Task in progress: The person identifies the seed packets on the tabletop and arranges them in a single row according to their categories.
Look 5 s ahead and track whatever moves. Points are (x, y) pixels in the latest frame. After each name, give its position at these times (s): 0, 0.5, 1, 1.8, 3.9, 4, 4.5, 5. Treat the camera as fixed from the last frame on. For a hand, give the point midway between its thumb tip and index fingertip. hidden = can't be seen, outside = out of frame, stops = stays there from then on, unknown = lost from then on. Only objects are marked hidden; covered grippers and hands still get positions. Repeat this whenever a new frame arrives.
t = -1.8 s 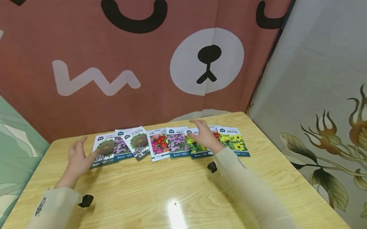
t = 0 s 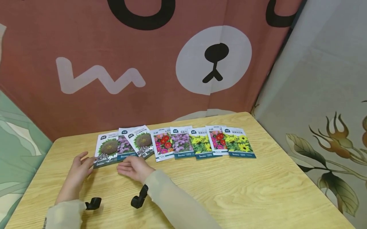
sunflower seed packet: (107, 149) (107, 152) (105, 153) (99, 168) (90, 198) (90, 198) (90, 197) (87, 197)
left hand: (90, 154) (88, 156) (89, 159) (84, 175) unknown
right hand: (125, 161) (123, 160) (123, 162) (115, 171) (108, 195) stops

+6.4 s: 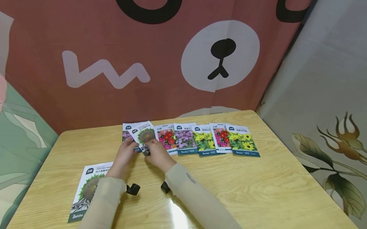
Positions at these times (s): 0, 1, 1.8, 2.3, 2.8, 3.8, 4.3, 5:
sunflower seed packet: (146, 137) (146, 134) (143, 133) (139, 140) (138, 164) (125, 185) stops
left hand: (135, 141) (141, 140) (134, 140) (126, 148) (121, 168) (110, 188) stops
right hand: (146, 151) (148, 150) (146, 148) (151, 148) (152, 154) (142, 173) stops

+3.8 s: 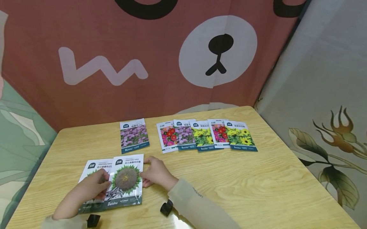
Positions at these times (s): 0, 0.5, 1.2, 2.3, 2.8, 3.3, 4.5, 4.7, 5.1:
left hand: (111, 183) (111, 185) (109, 185) (115, 175) (116, 152) (116, 143) (121, 142) (122, 141) (124, 138)
right hand: (142, 168) (142, 166) (140, 167) (143, 163) (150, 151) (150, 141) (150, 142) (151, 142) (154, 142)

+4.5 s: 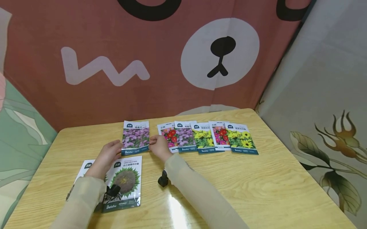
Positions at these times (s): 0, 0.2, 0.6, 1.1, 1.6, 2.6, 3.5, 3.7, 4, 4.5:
purple flower seed packet: (136, 137) (137, 136) (139, 134) (145, 145) (150, 154) (158, 175) (154, 178) stops
left hand: (121, 142) (122, 141) (125, 139) (129, 148) (134, 154) (143, 170) (140, 176) stops
right hand: (151, 143) (152, 143) (154, 144) (162, 153) (168, 162) (174, 163) (169, 167) stops

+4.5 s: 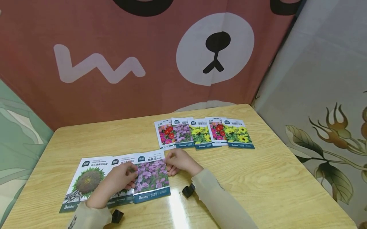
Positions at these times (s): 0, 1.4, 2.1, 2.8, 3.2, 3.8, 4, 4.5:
purple flower seed packet: (183, 132) (183, 132) (183, 132) (182, 132) (181, 131) (178, 134) (178, 136) (180, 146)
left hand: (139, 173) (158, 143) (177, 143) (181, 142) (179, 142) (173, 144) (170, 148) (168, 156)
right hand: (166, 162) (183, 142) (186, 144) (185, 144) (184, 142) (188, 136) (190, 135) (194, 134)

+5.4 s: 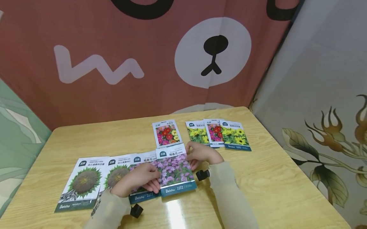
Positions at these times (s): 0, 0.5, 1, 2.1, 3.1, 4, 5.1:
red and pink flower seed packet: (167, 134) (167, 134) (167, 134) (167, 134) (167, 134) (164, 134) (164, 126)
left hand: (162, 179) (162, 180) (162, 181) (160, 178) (151, 140) (154, 136) (155, 131)
right hand: (187, 157) (187, 160) (188, 160) (187, 160) (186, 141) (179, 130) (181, 127)

